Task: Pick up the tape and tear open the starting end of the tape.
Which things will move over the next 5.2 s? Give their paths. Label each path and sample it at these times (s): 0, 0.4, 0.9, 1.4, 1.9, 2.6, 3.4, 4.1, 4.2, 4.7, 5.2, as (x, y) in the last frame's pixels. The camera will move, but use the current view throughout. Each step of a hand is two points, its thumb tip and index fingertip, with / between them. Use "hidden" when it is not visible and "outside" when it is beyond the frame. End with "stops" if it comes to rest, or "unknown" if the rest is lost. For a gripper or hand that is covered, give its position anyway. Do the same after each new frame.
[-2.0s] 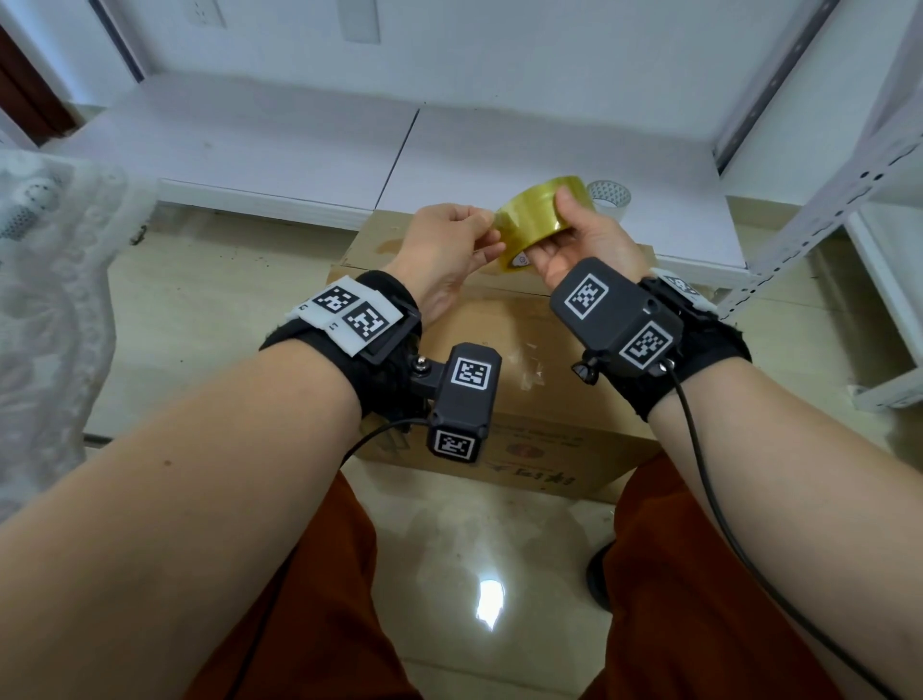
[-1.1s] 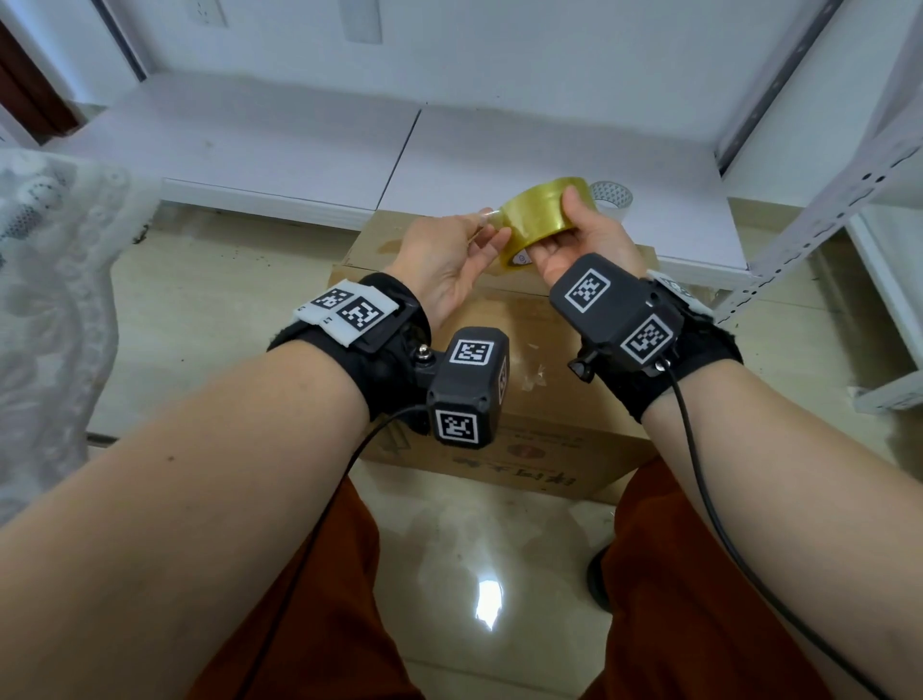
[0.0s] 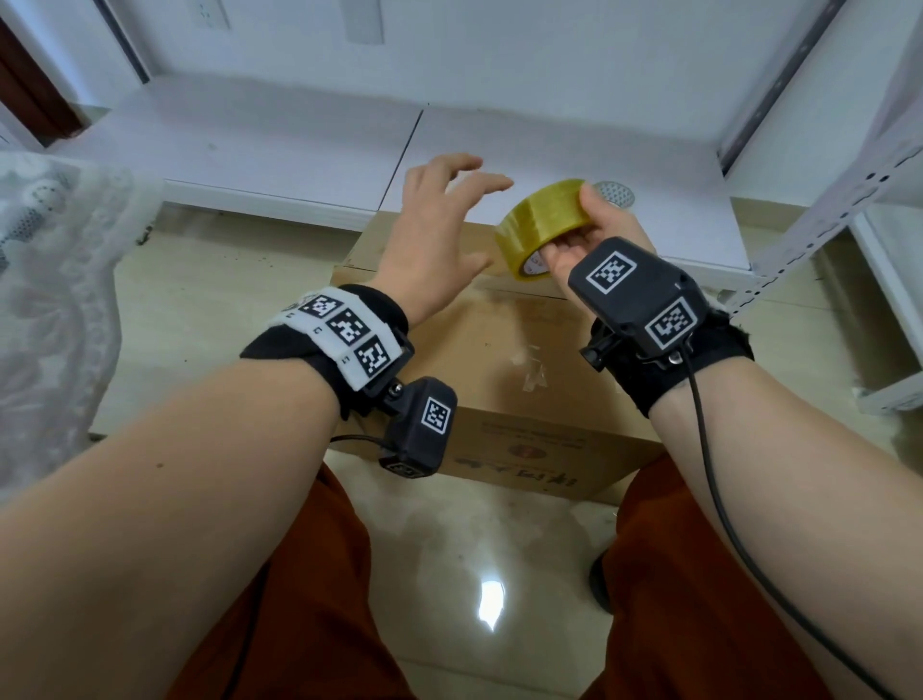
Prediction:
yellowish clear packing tape roll: (544, 225) (533, 237) (509, 250) (474, 242) (405, 213) (394, 219) (397, 210) (414, 215) (421, 220) (514, 247) (581, 277)
left hand: (490, 257)/(503, 186) (505, 250)/(511, 219) (498, 217)/(487, 219) (458, 240)/(445, 233) (376, 216)/(371, 219) (331, 181)/(342, 199) (363, 173)/(330, 171) (358, 178)/(338, 178) (343, 167)/(322, 166) (434, 252)/(409, 226) (547, 361)/(550, 331)
right hand: (576, 189)/(550, 214) (565, 194)/(539, 216) (503, 197)/(487, 226) (447, 273)/(453, 261) (378, 250)/(399, 242) (361, 252)/(390, 244) (374, 248)/(407, 233) (384, 248)/(421, 235) (397, 256)/(438, 242) (485, 279)/(521, 270) (547, 308)/(586, 304)

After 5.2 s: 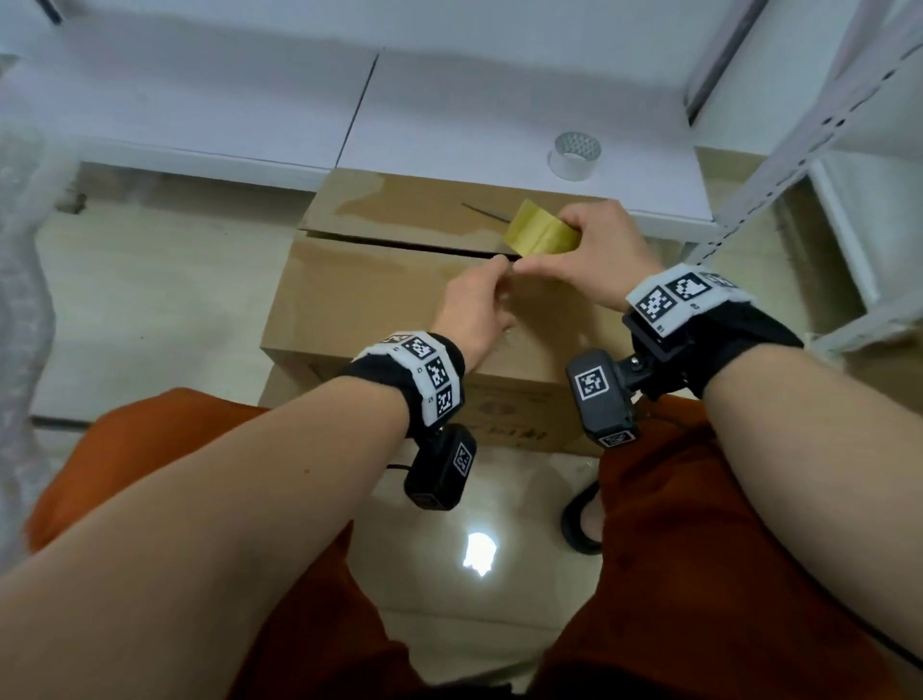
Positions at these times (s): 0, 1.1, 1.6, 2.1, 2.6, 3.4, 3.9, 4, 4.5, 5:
yellowish clear packing tape roll: (541, 231) (483, 223) (481, 220) (498, 217) (492, 197) (496, 189) (503, 190) (503, 190) (479, 213) (472, 202)
left hand: (512, 319)/(513, 289) (464, 201)/(465, 213) (463, 195)/(465, 205) (491, 228)/(497, 223) (481, 209)/(500, 196) (474, 189)/(471, 185) (477, 206)/(474, 209) (471, 198)/(459, 190) (457, 216)/(474, 214) (447, 208)/(457, 217)
right hand: (508, 265)/(546, 259) (480, 176)/(470, 224) (456, 226)/(465, 216) (489, 160)/(471, 191) (494, 153)/(468, 176) (488, 173)/(485, 167) (490, 171)/(489, 161) (490, 166)/(487, 159) (480, 172)/(463, 181) (472, 165)/(461, 172)

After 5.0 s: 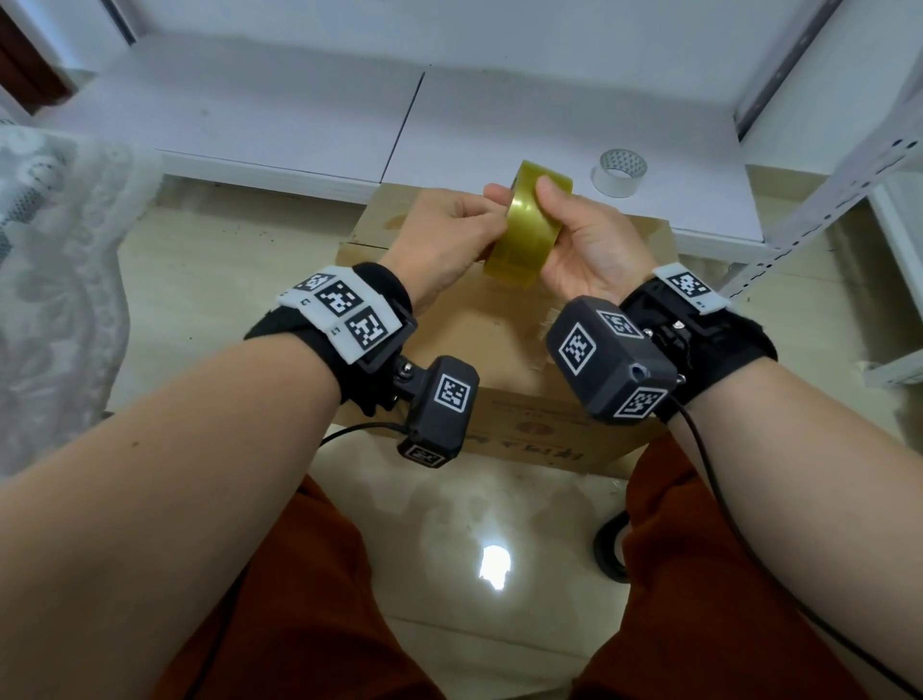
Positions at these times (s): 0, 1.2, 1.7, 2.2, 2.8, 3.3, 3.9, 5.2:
left hand: (503, 230)/(511, 238) (501, 221)/(509, 243) (493, 232)/(497, 257) (501, 242)/(510, 256) (507, 231)/(516, 228) (509, 225)/(510, 223) (491, 258)/(507, 251) (508, 240)/(511, 236)
right hand: (531, 188)/(517, 194) (523, 196)/(506, 206) (517, 197)/(500, 209) (519, 196)/(511, 204) (527, 186)/(509, 196) (521, 191)/(505, 198) (499, 215)/(515, 213) (499, 209)/(507, 208)

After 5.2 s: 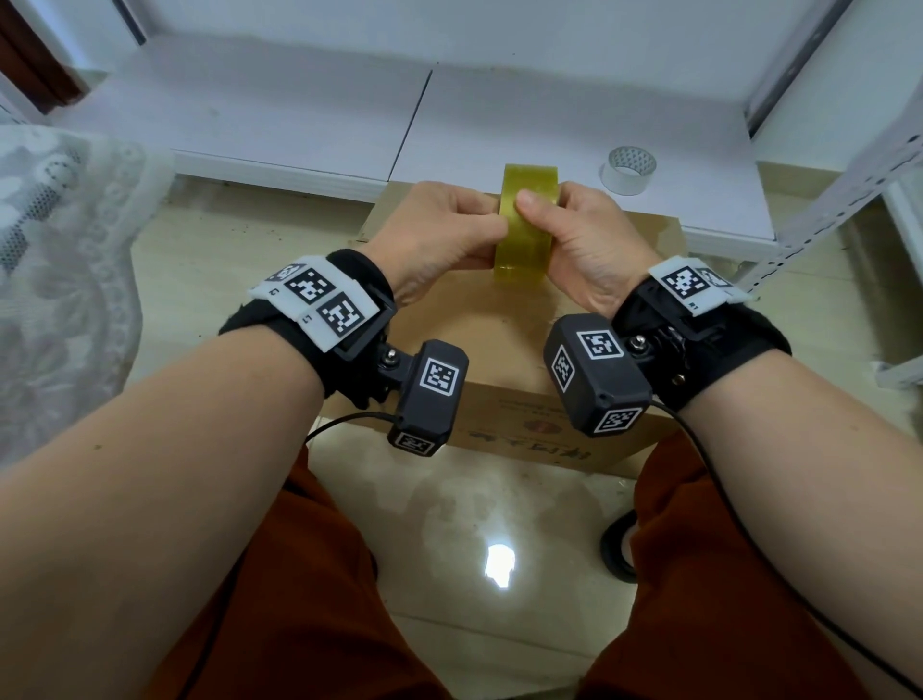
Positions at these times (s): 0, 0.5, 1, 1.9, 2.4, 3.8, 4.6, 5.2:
yellowish clear packing tape roll: (526, 224) (529, 220) (530, 219) (541, 208) (543, 210) (527, 222) (534, 203) (520, 190)
left hand: (518, 238)/(520, 234) (515, 227)/(525, 214) (499, 212)/(513, 209) (499, 229)/(500, 226) (502, 222)/(509, 215) (506, 223)/(504, 217) (501, 215)/(501, 211) (484, 213)/(473, 221)
right hand: (509, 207)/(517, 206) (518, 200)/(513, 201) (526, 195)/(515, 200) (515, 198)/(519, 184) (514, 195)/(519, 186) (525, 192)/(509, 198) (518, 190)/(521, 180) (483, 195)/(494, 181)

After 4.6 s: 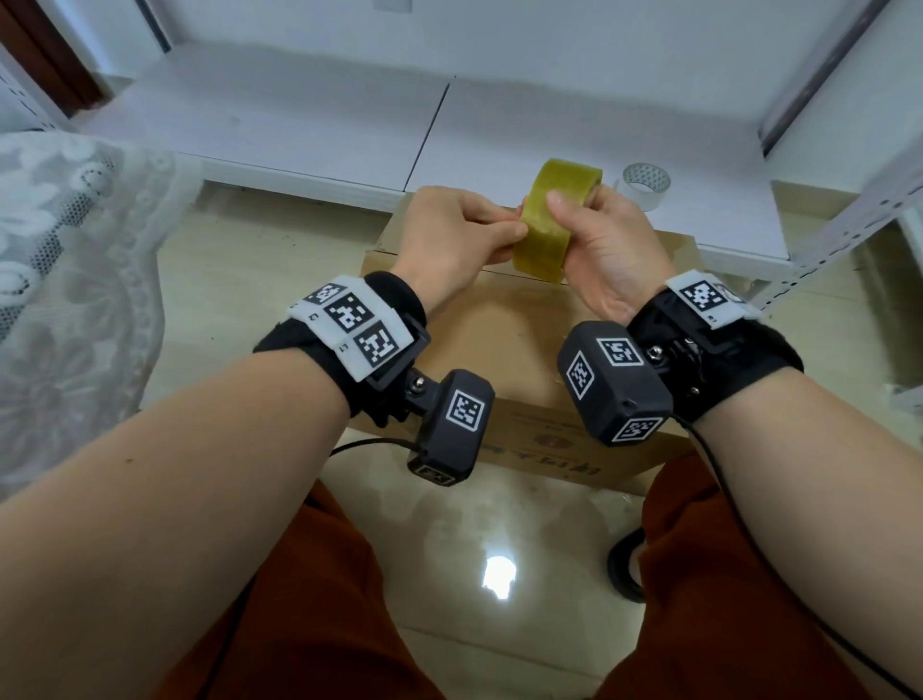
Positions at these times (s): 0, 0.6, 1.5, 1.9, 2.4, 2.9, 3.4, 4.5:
yellowish clear packing tape roll: (555, 219) (542, 208) (544, 207) (536, 211) (524, 234) (557, 223) (545, 229) (520, 210)
left hand: (522, 231)/(522, 226) (505, 229)/(495, 236) (507, 228)/(499, 229) (509, 220)/(491, 226) (474, 226)/(492, 212) (446, 203)/(466, 199) (482, 241)/(494, 163) (494, 206)/(490, 208)
right hand: (540, 207)/(542, 197) (506, 211)/(516, 198) (516, 208)/(530, 196) (507, 216)/(519, 201) (500, 232)/(513, 224) (556, 194)/(549, 196) (539, 207)/(536, 202) (494, 260)/(512, 191)

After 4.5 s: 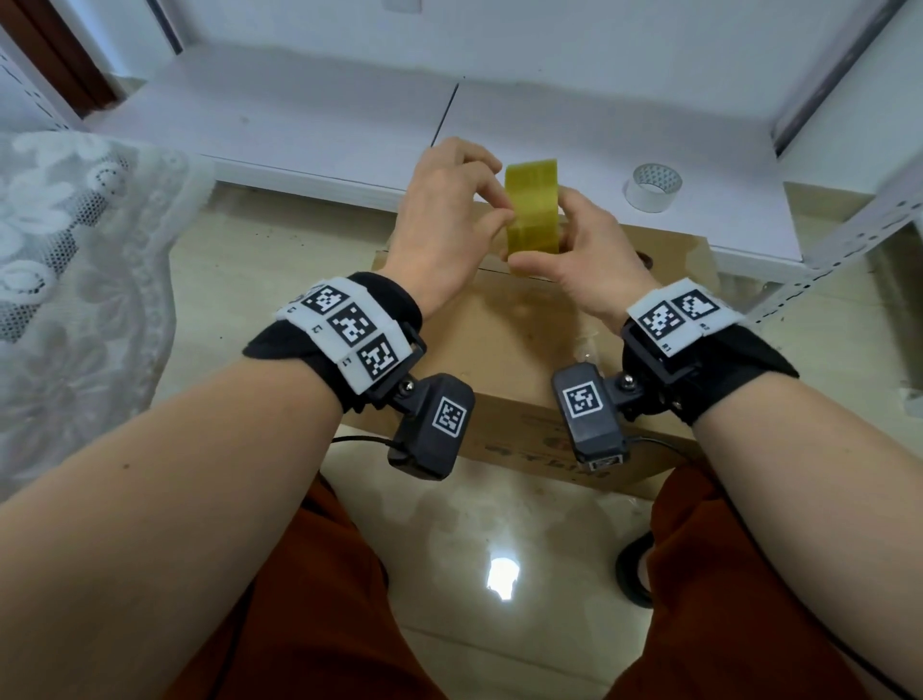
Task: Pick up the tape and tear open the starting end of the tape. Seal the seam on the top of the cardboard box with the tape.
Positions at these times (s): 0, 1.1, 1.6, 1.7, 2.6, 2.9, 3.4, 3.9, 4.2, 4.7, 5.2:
yellowish clear packing tape roll: (532, 211) (522, 234) (515, 240) (506, 237) (482, 189) (480, 190) (470, 205) (480, 211) (476, 208) (491, 221) (485, 224)
left hand: (507, 206)/(503, 208) (487, 190)/(476, 180) (495, 224)/(486, 207) (484, 223)/(481, 218) (447, 178)/(449, 181) (437, 174)/(442, 173) (417, 163)/(422, 160) (433, 180)/(428, 172) (427, 175)/(422, 166) (416, 176)/(408, 167) (369, 184)/(359, 174)
right hand: (506, 261)/(525, 192) (487, 268)/(509, 237) (474, 271)/(501, 250) (466, 268)/(492, 244) (441, 229)/(480, 212) (442, 225)/(482, 216) (435, 245)/(468, 228) (456, 245)/(481, 238) (450, 235)/(476, 232) (451, 225)/(498, 235) (461, 246)/(501, 229)

